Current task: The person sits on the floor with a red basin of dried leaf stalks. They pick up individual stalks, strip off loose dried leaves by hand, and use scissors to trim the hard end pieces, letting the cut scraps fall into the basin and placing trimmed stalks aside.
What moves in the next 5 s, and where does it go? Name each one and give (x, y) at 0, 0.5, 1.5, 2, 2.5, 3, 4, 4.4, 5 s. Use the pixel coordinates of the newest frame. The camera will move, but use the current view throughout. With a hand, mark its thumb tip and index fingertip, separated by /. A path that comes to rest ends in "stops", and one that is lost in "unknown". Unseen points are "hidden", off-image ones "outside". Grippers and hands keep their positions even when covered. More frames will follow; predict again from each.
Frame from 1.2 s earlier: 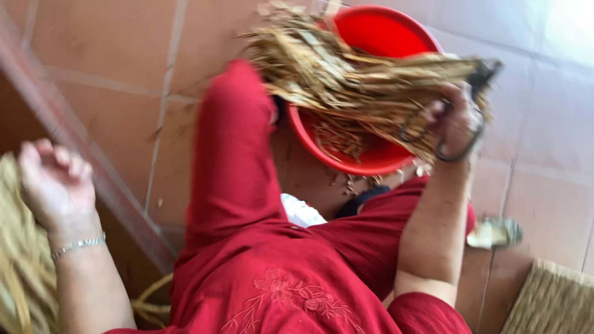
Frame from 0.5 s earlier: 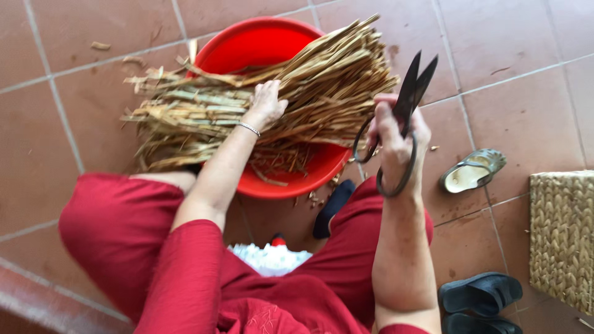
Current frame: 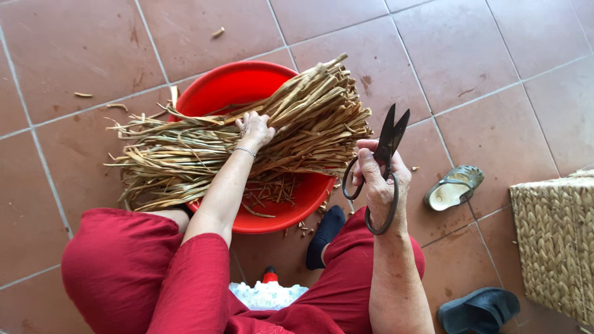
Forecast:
black metal scissors: (381, 162) (366, 139) (288, 139) (312, 138) (336, 136) (321, 135) (305, 147) (300, 148) (298, 152)
small bunch of dried stalks: hidden (281, 90) (259, 121) (253, 126) (277, 157) (258, 139) (253, 141) stops
left hand: (277, 126)/(272, 114) (289, 107)/(291, 104) (264, 93)/(277, 90) (271, 105)/(277, 99) (300, 145)/(307, 122) (286, 126)/(284, 121) (283, 125)/(282, 122) (276, 117)/(276, 121) (279, 124)/(282, 128)
right hand: (364, 152)/(361, 145) (351, 125)/(352, 115) (265, 147)/(273, 130) (292, 134)/(295, 125) (308, 134)/(321, 123) (315, 125)/(304, 121) (301, 137)/(293, 134) (297, 141)/(288, 144) (297, 144)/(289, 142)

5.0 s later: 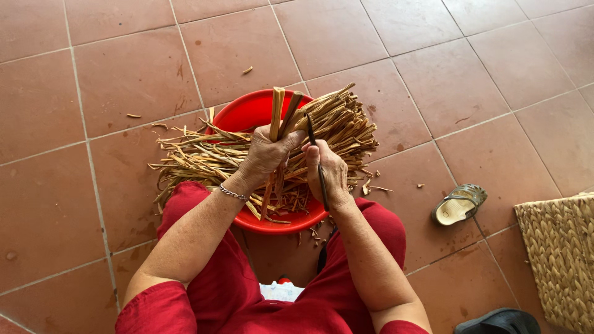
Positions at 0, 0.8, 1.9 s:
black metal scissors: (315, 156) (318, 154) (345, 144)
small bunch of dried stalks: (276, 148) (276, 148) (296, 167)
left hand: (300, 131)/(302, 135) (301, 135)/(303, 139) (317, 162)/(322, 142)
right hand: (315, 146)/(307, 150) (317, 145)/(307, 154) (327, 137)/(329, 138)

